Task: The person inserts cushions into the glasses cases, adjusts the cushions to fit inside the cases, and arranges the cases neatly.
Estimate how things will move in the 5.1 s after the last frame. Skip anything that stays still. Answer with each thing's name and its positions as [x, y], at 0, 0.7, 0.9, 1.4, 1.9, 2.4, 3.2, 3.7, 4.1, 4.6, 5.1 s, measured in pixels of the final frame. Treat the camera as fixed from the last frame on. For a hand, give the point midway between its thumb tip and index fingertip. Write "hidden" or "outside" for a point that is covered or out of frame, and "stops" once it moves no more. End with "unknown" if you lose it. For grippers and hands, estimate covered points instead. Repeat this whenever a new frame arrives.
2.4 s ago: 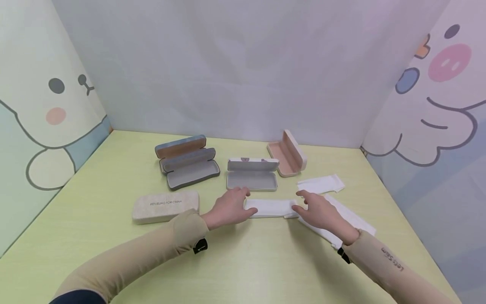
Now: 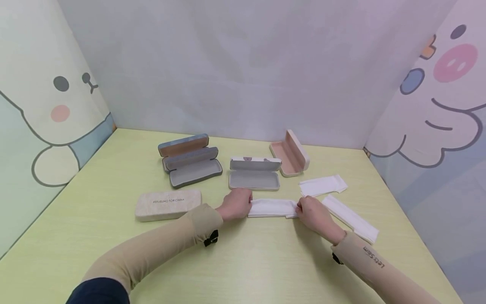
folded white tissue cushion: [273, 208] [269, 198] [267, 193] [260, 182] [256, 176] [253, 178] stops
left hand: [250, 206] [244, 194] [241, 189] [235, 178] [229, 173] [228, 174] [228, 178] [227, 178] [228, 179] [231, 172] [231, 164]
right hand: [300, 212] [299, 200] [298, 196] [292, 187] [285, 181] [281, 181] [279, 182] [279, 182] [282, 182] [285, 177] [282, 169]

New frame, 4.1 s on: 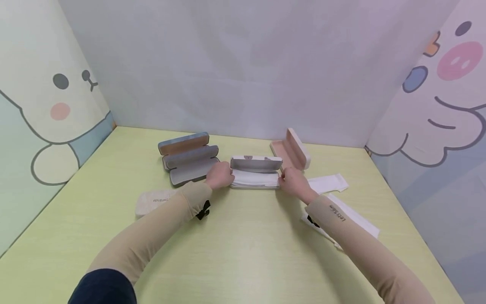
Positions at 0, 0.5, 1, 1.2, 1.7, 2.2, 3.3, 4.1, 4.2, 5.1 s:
left hand: [228, 178] [232, 171] [232, 163] [233, 161] [233, 161] [235, 163] [237, 166] stops
right hand: [283, 181] [286, 175] [283, 168] [281, 165] [279, 161] [278, 162] [277, 167] [277, 170] stops

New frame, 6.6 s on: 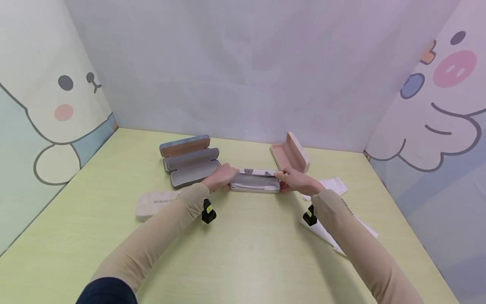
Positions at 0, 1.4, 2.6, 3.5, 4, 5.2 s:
white bear-patterned glasses case: [255, 179] [255, 180] [255, 180] [256, 179] [256, 181] [247, 202]
left hand: [237, 174] [236, 176] [235, 176] [233, 180] [232, 183] [226, 215]
right hand: [278, 178] [277, 179] [279, 181] [278, 186] [277, 185] [270, 198]

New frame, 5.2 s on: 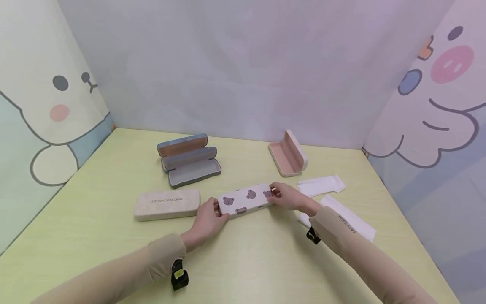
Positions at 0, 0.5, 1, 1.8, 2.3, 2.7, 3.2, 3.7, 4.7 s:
white bear-patterned glasses case: [245, 201] [236, 212] [218, 220] [201, 226] [192, 230] stops
left hand: [224, 213] [214, 230] [193, 239] [171, 241] [160, 245] [159, 245] [160, 231] [209, 175] [262, 140]
right hand: [269, 196] [259, 203] [243, 212] [226, 221] [218, 229] [217, 231] [227, 221] [267, 190] [297, 173]

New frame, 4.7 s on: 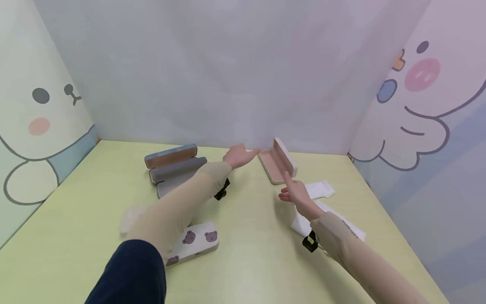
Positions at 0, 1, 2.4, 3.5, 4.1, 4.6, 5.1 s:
pink glasses case: [278, 162] [277, 163] [277, 165] [260, 176] [253, 181] [250, 184] [247, 182]
left hand: [252, 148] [270, 140] [269, 145] [248, 161] [236, 170] [233, 175] [234, 179]
right hand: [287, 179] [292, 173] [290, 171] [282, 177] [276, 179] [274, 182] [285, 175]

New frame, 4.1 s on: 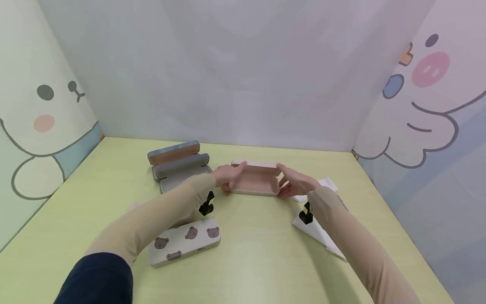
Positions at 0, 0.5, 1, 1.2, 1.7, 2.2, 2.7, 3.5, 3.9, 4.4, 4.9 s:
folded white tissue cushion: [317, 235] [317, 235] [317, 235] [317, 235] [317, 235] [317, 235] [317, 235] [317, 232] [318, 232] [316, 226] [310, 204]
left hand: [239, 167] [236, 172] [237, 177] [250, 175] [283, 189] [298, 199] [301, 209] [301, 217] [302, 218] [302, 211] [290, 195]
right hand: [278, 177] [276, 180] [288, 172] [302, 172] [331, 188] [352, 222] [356, 241] [346, 249] [349, 251] [348, 240] [338, 212]

